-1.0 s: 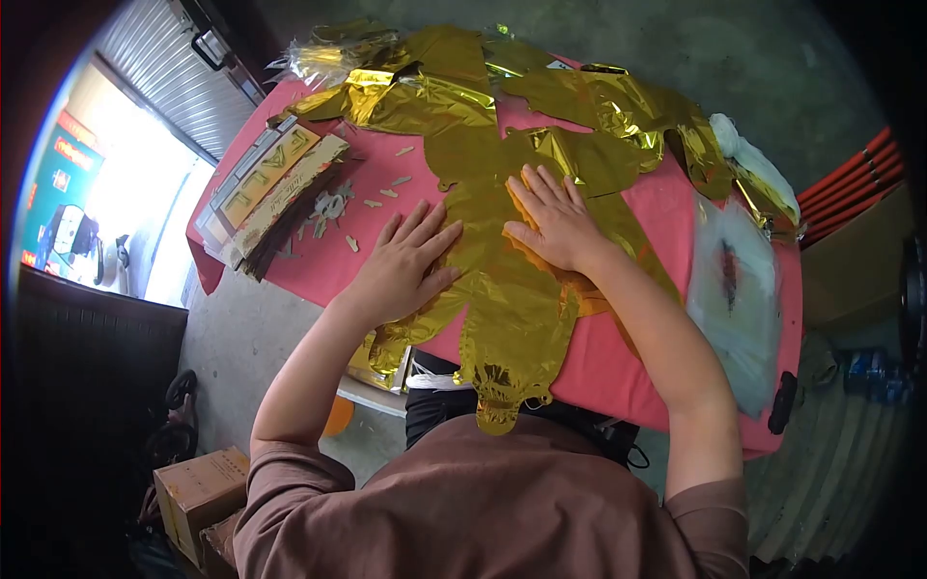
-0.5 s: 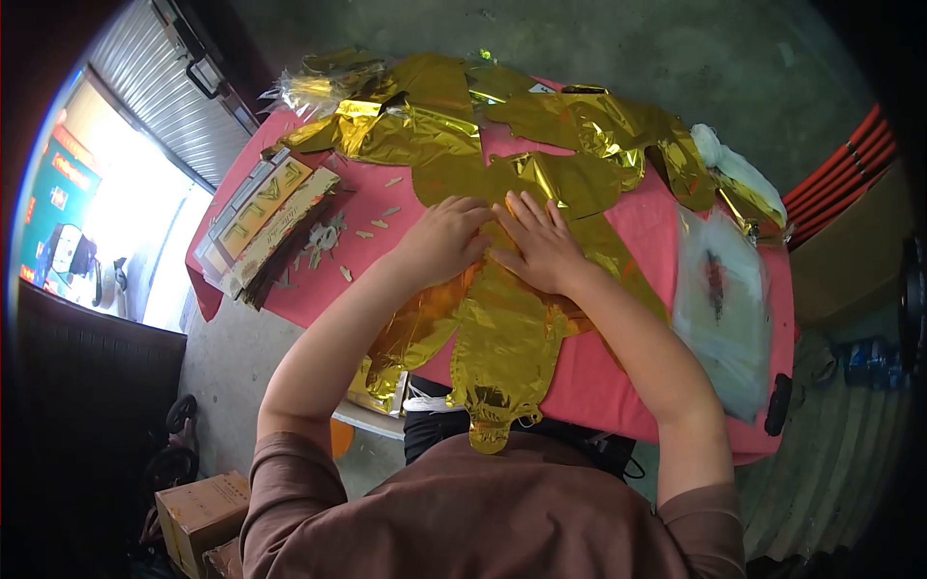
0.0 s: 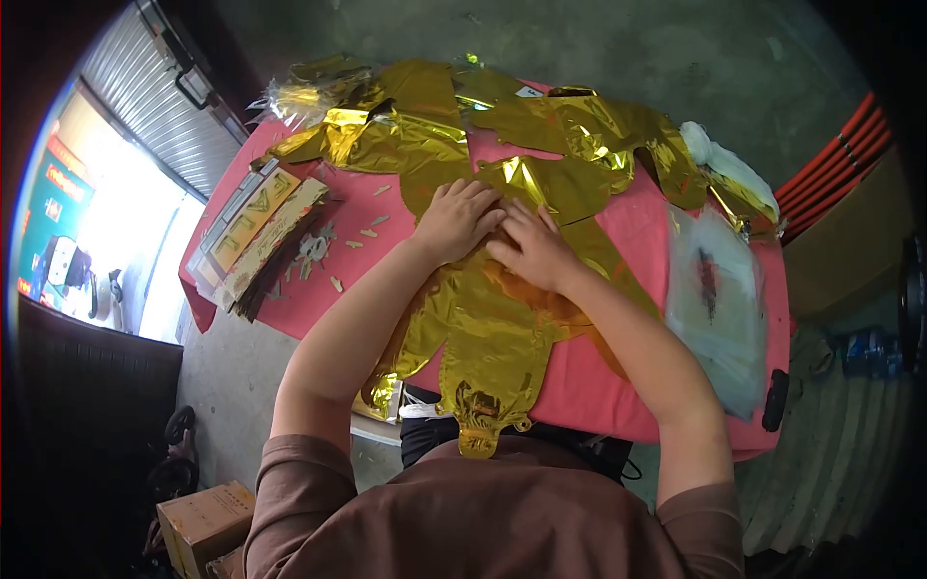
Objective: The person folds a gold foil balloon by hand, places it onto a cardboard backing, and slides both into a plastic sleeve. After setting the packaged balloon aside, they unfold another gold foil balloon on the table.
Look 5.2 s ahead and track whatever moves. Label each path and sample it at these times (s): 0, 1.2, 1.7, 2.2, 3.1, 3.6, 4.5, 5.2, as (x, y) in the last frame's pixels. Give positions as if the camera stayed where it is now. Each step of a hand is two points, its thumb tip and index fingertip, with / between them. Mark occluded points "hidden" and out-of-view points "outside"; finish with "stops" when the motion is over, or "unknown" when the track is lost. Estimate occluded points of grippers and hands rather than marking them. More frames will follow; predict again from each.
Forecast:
large flat gold foil balloon: (587, 133) (590, 67) (605, 30) (585, 119) stops
right hand: (492, 246)/(495, 214) (639, 59)/(637, 60) (646, 45)/(649, 52) (583, 123)/(584, 132) (754, 212)/(755, 219) (788, 208)/(788, 217) (758, 212)/(757, 218) (669, 197)/(671, 185)

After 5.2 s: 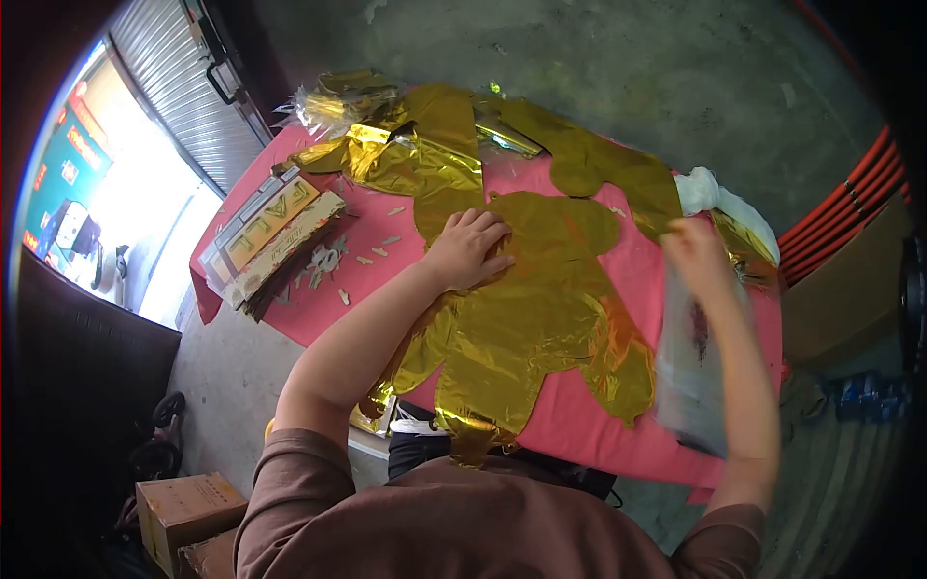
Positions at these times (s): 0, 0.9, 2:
large crinkled gold foil balloon: (432, 152) (416, 144) (421, 175)
left hand: (509, 261)/(507, 229) (483, 173)/(466, 138) (441, 135)/(419, 115)

